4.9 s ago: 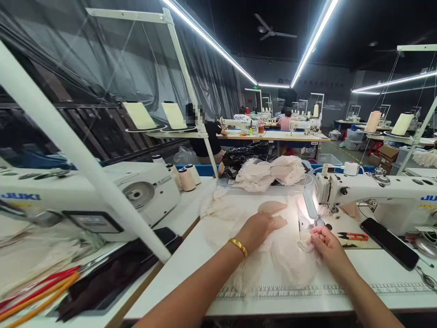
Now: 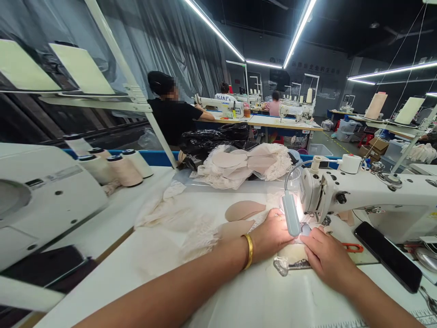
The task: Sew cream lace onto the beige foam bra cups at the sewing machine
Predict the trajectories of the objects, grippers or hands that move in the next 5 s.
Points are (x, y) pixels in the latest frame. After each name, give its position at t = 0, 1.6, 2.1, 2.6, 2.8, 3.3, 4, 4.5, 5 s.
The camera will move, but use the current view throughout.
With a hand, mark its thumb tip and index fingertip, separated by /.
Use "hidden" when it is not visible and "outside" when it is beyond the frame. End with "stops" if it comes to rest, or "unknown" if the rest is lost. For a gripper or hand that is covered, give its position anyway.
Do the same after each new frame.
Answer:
beige foam bra cup with cream lace: (290, 228) (290, 224) (285, 266) (282, 283) (285, 287) (298, 294) (293, 284) (295, 279) (290, 267)
right hand: (310, 247)/(301, 246) (311, 245)/(302, 246) (295, 274)/(303, 244) (326, 264)/(313, 247) (323, 268)/(309, 248) (316, 268)/(325, 234) (313, 295)/(322, 246) (313, 290)/(328, 247) (313, 286)/(315, 253)

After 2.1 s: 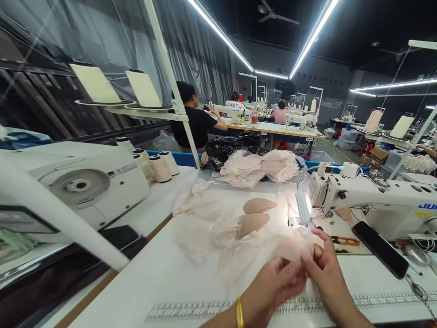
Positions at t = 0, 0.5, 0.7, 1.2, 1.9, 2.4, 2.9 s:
beige foam bra cup with cream lace: (295, 248) (293, 258) (295, 261) (306, 266) (301, 260) (303, 256) (299, 248)
left hand: (301, 264)/(303, 265) (289, 245)/(290, 238) (291, 246)/(292, 238) (309, 263)/(309, 251) (294, 245)/(297, 243) (301, 241)/(303, 242) (294, 225)/(293, 224)
right hand: (302, 253)/(308, 234) (327, 245)/(316, 236) (325, 247)/(314, 236) (320, 247)/(327, 227) (317, 267)/(324, 237) (317, 264)/(329, 238) (317, 261)/(318, 241)

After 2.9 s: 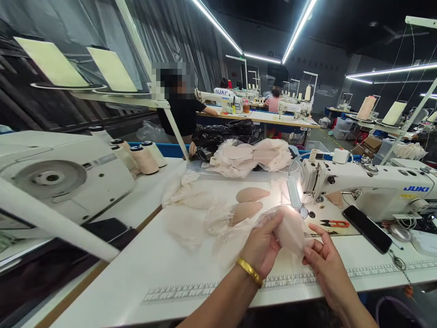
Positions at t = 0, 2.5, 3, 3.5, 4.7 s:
beige foam bra cup with cream lace: (290, 231) (297, 229) (297, 228) (296, 220) (286, 208)
left hand: (285, 211)/(284, 210) (279, 233)/(288, 238) (280, 231)/(289, 234) unknown
right hand: (306, 243)/(309, 225) (320, 227)/(305, 230) (320, 227)/(305, 227) (320, 216)/(307, 212) (305, 225)/(298, 218)

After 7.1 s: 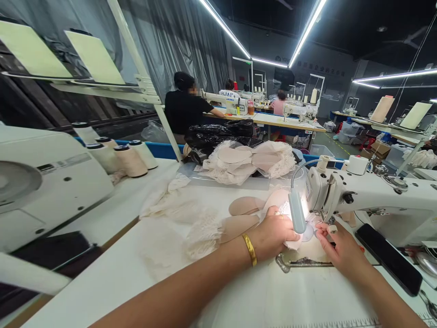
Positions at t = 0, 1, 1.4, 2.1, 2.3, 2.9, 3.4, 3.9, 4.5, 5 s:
orange thread snips: (357, 248) (357, 248) (344, 246) (319, 242) (311, 242) (309, 247) (309, 242) (312, 248) (311, 242) (323, 247)
left hand: (284, 239)/(295, 243) (292, 241)/(287, 250) (291, 233)/(287, 241) (289, 236)/(285, 245) (292, 234)/(292, 241) (292, 238)/(293, 245) (291, 239)/(291, 244) (291, 238)/(287, 246) (288, 240)/(291, 244) (288, 242)/(296, 244)
right hand: (321, 233)/(317, 233) (314, 249)/(306, 252) (334, 245)/(326, 241) (313, 245)/(318, 251) (313, 245)/(317, 253) (313, 248)/(315, 257) (313, 245)/(319, 252) (311, 249)/(319, 256) (312, 245)/(319, 253) (318, 250)/(323, 256)

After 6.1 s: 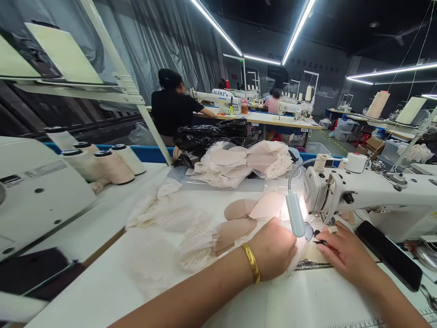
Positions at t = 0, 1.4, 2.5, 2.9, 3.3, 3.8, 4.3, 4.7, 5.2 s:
beige foam bra cup with cream lace: (281, 219) (297, 254) (299, 258) stops
left hand: (290, 245)/(282, 255) (297, 241)/(300, 254) (293, 245)/(295, 255) (293, 245)/(294, 255) (294, 243)/(295, 253) (292, 242)/(297, 248) (294, 240)/(299, 247) (295, 240)/(300, 249) (295, 239)/(296, 250)

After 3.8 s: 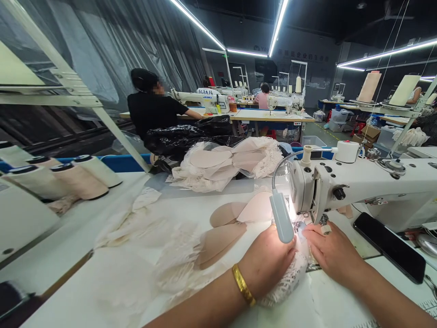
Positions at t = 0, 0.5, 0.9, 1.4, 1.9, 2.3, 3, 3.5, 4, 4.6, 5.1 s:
beige foam bra cup with cream lace: (296, 261) (296, 260) (295, 261) (296, 261) (296, 261) (295, 261) (295, 261) (294, 261) (294, 261) (293, 261) (283, 266)
left hand: (286, 244)/(292, 251) (288, 243)/(294, 249) (289, 242)/(295, 252) (289, 241)/(291, 253) (289, 241)/(292, 252) (289, 240)/(294, 247) (291, 241)/(292, 249) (291, 241)/(293, 248) (290, 239)/(293, 245) (290, 239)/(293, 244) (283, 255)/(288, 239)

